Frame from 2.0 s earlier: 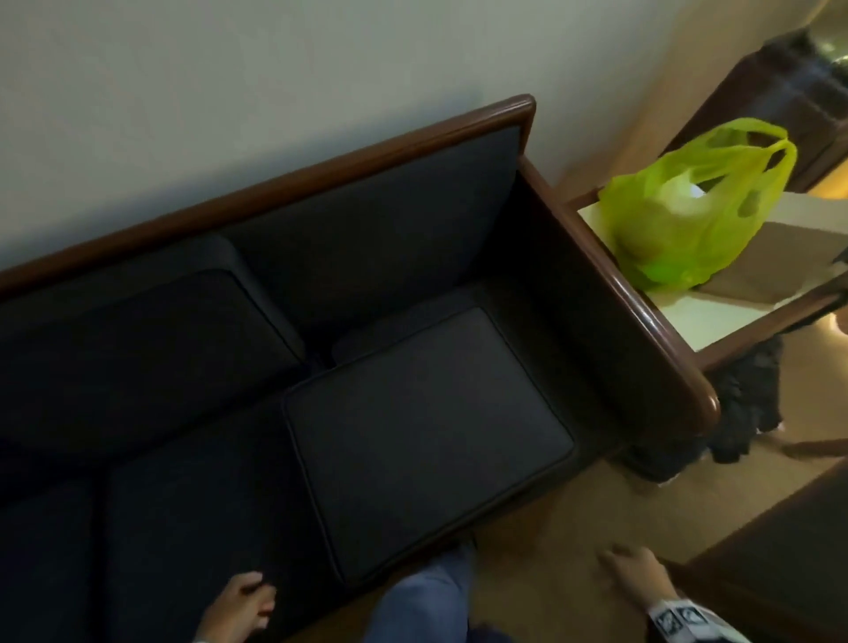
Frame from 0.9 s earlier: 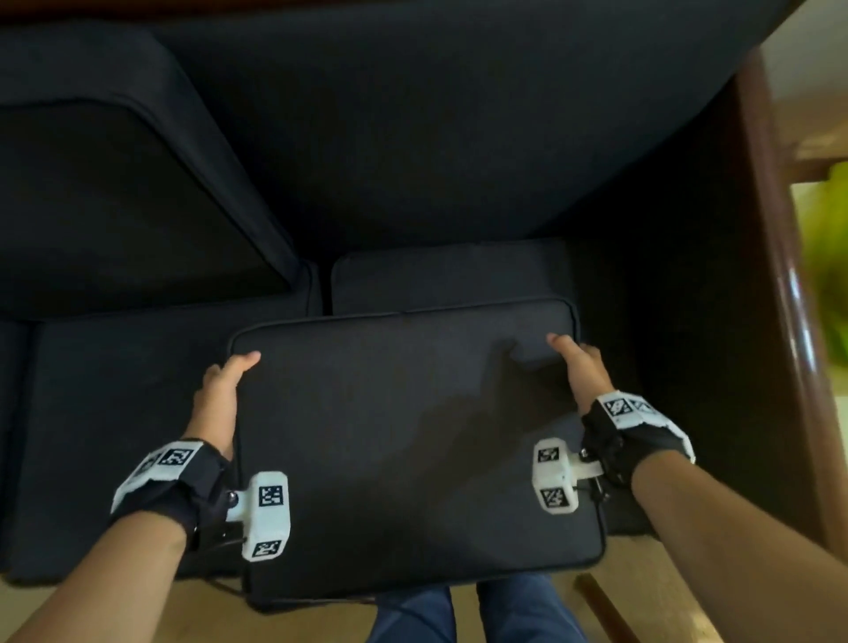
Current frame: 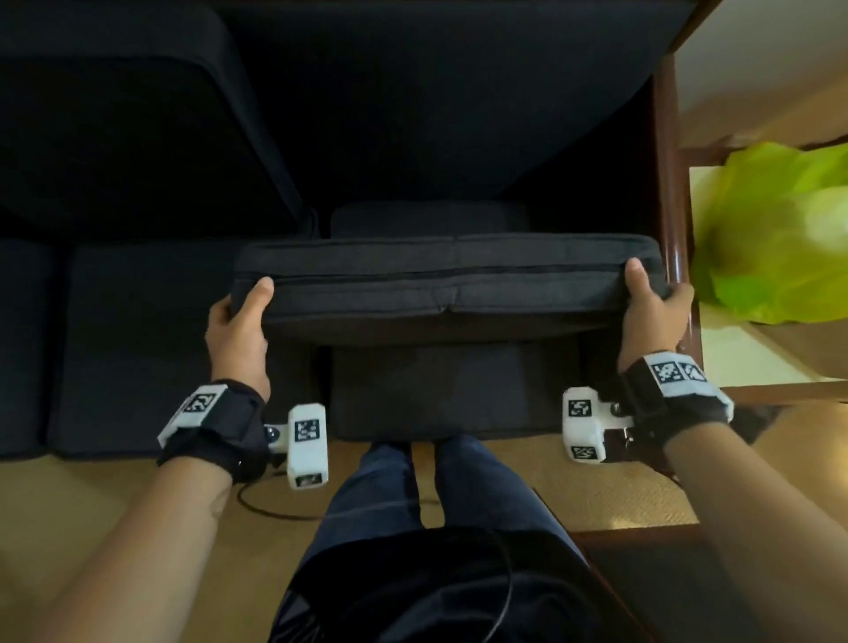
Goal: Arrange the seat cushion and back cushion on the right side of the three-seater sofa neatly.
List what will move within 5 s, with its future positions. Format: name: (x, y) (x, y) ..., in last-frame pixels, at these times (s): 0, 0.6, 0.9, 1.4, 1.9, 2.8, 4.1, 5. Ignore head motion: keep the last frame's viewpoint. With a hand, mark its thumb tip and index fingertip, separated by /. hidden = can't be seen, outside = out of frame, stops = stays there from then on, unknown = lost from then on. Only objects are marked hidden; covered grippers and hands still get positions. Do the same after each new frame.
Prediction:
dark gray fabric back cushion: (448, 294) (458, 336) (454, 335) (299, 267) (378, 267) (638, 321) (422, 345) (509, 182)
left hand: (263, 285)/(248, 289) (269, 329)/(253, 326) (277, 334)/(254, 318) (65, 247)/(66, 236) (238, 222)/(169, 213) (484, 354)/(489, 247) (224, 292)/(202, 288) (353, 181)/(289, 170)
right hand: (633, 262)/(644, 276) (334, 391)/(303, 268) (348, 350)/(337, 273) (389, 325)/(447, 158) (483, 302)/(535, 180) (696, 401)/(761, 254) (598, 293)/(581, 340) (690, 159)/(685, 173)

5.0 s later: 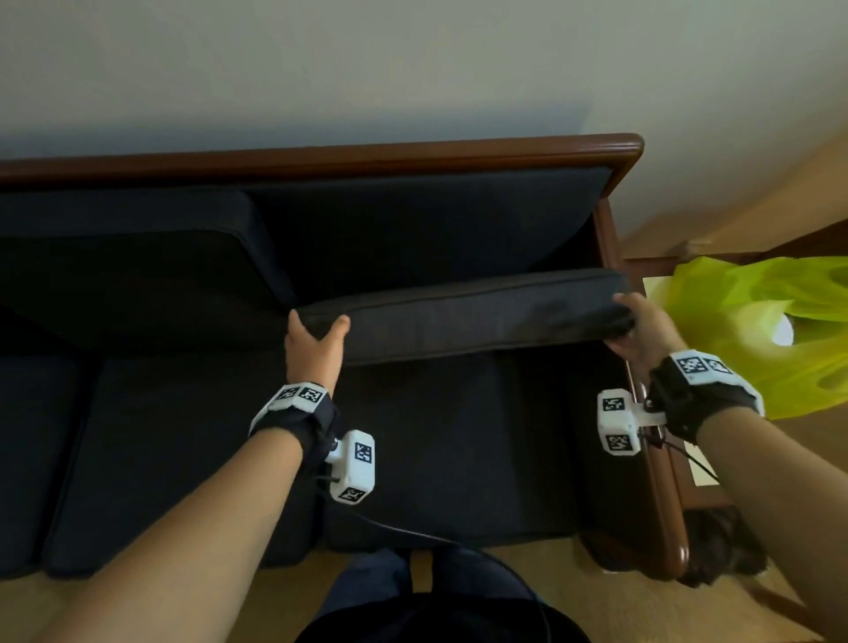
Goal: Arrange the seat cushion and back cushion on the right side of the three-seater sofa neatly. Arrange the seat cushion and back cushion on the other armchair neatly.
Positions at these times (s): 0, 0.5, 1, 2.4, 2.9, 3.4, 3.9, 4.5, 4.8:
dark gray fabric back cushion: (464, 318) (463, 304) (465, 364) (456, 251) (430, 280) (430, 280) hidden hidden hidden
left hand: (341, 316)/(291, 308) (339, 307)/(315, 305) (351, 430)/(334, 413) (322, 238)/(290, 236) unknown
right hand: (613, 292)/(613, 301) (593, 320)/(617, 310) (582, 420)/(601, 424) (566, 215)/(613, 234) unknown

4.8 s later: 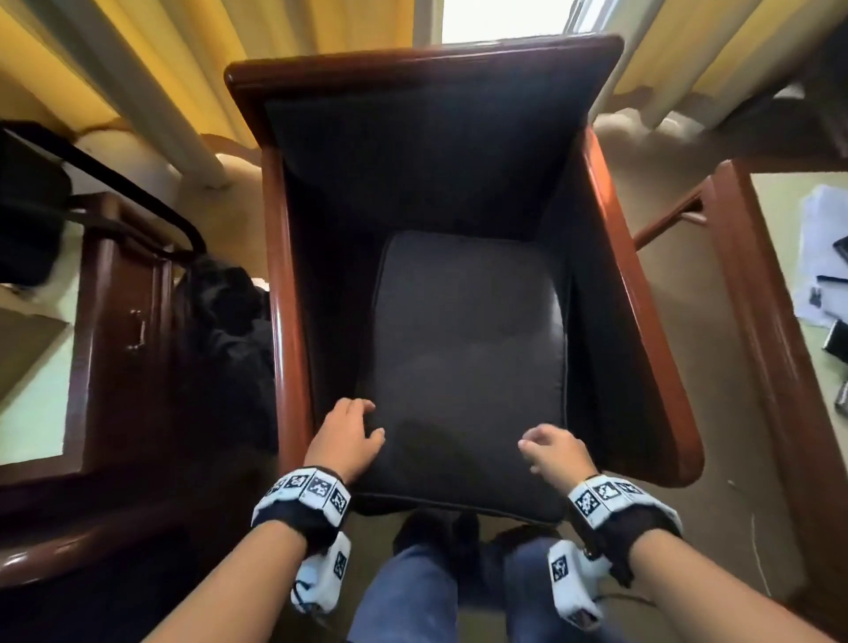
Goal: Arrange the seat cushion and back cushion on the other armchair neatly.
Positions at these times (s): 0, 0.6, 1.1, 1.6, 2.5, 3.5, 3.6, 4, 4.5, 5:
dark gray zippered back cushion: (464, 371) (468, 352) (474, 340) (539, 247) (519, 285) (442, 231) (451, 226) (474, 220) (564, 163) (561, 188)
left hand: (382, 431)/(371, 410) (406, 364)/(382, 373) (440, 383)/(389, 371) (467, 349)/(448, 293) (400, 392)/(365, 301) (456, 277)/(377, 140) (466, 284)/(382, 150) (486, 301)/(422, 157) (420, 246)/(372, 123) (494, 232)/(456, 107)
right hand: (517, 450)/(517, 453) (499, 390)/(563, 378) (526, 376)/(570, 366) (518, 338)/(482, 224) (536, 324)/(512, 253) (583, 291)/(569, 192) (594, 287)/(580, 169) (596, 268)/(593, 101) (702, 178)/(754, 26) (574, 262)/(593, 121)

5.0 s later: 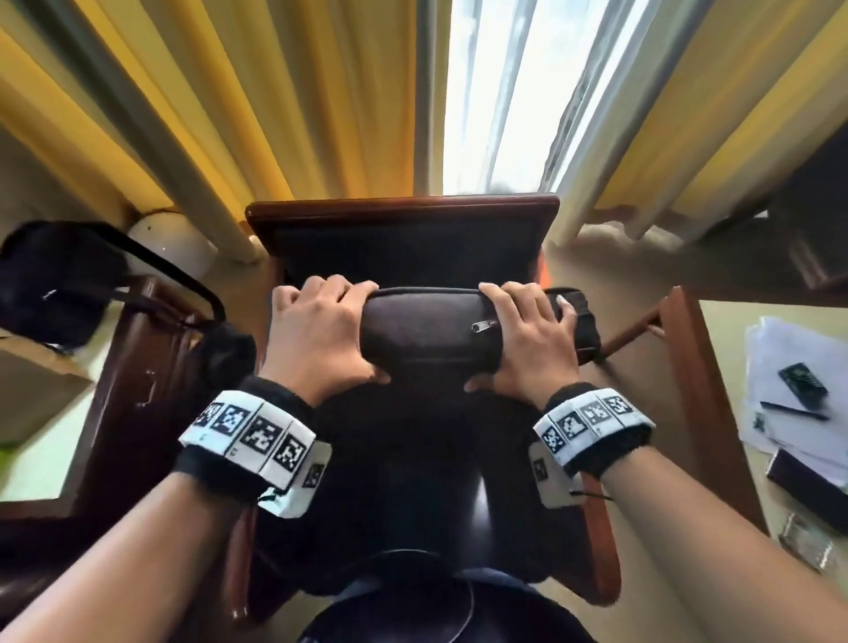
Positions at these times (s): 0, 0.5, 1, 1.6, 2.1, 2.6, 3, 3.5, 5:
dark gray zippered back cushion: (444, 345) (471, 351) (502, 379) (382, 363) (398, 385) (405, 311) (403, 327) (413, 264) (410, 372)
left hand: (392, 372)/(373, 283) (426, 391)/(370, 283) (404, 429)/(395, 363) (386, 400)/(375, 327) (241, 383)/(229, 404) (195, 286)/(178, 295) (324, 326)/(284, 302) (339, 247)/(283, 235) (285, 372)/(243, 392)
right hand: (465, 394)/(484, 291) (470, 393)/(488, 290) (497, 429)/(508, 324) (524, 338)/(530, 299) (522, 280)/(506, 310) (594, 228)/(563, 252) (515, 298)/(530, 312) (505, 218)/(544, 245) (542, 356)/(558, 364)

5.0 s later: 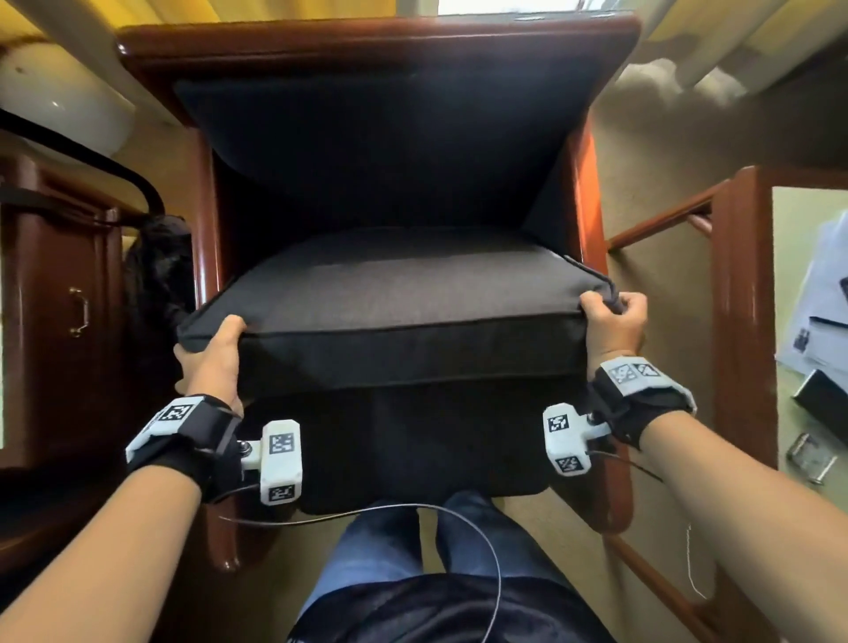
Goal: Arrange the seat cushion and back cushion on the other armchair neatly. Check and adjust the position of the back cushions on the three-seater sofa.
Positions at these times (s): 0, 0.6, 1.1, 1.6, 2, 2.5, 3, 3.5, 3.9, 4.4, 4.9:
dark gray zippered back cushion: (404, 308) (406, 204) (399, 172) (423, 182) (423, 182) hidden hidden hidden hidden hidden hidden
left hand: (234, 314)/(186, 333) (230, 151)/(186, 189) (229, 187)/(161, 162) unknown
right hand: (587, 292)/(604, 300) (607, 136)/(633, 174) (535, 154)/(596, 169) unknown

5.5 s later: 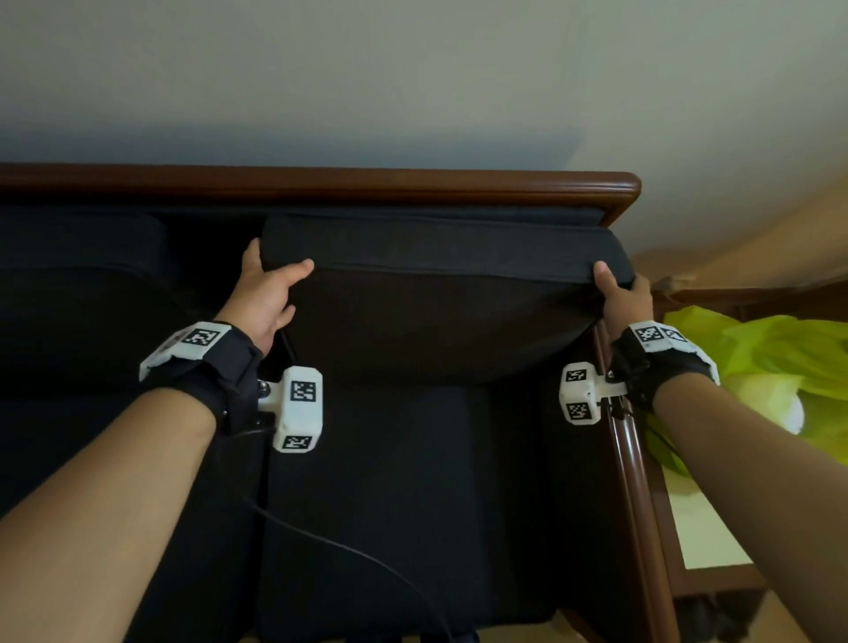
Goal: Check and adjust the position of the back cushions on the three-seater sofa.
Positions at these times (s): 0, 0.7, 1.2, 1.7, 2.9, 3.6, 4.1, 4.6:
dark gray fabric back cushion: (440, 298) (418, 303) stops
dark gray fabric back cushion: (80, 292) (80, 292) (80, 292) (80, 292) (80, 292) (5, 301) outside outside
left hand: (305, 266)/(264, 241) (286, 426)/(248, 391) unknown
right hand: (598, 262)/(618, 274) (563, 412)/(589, 394) unknown

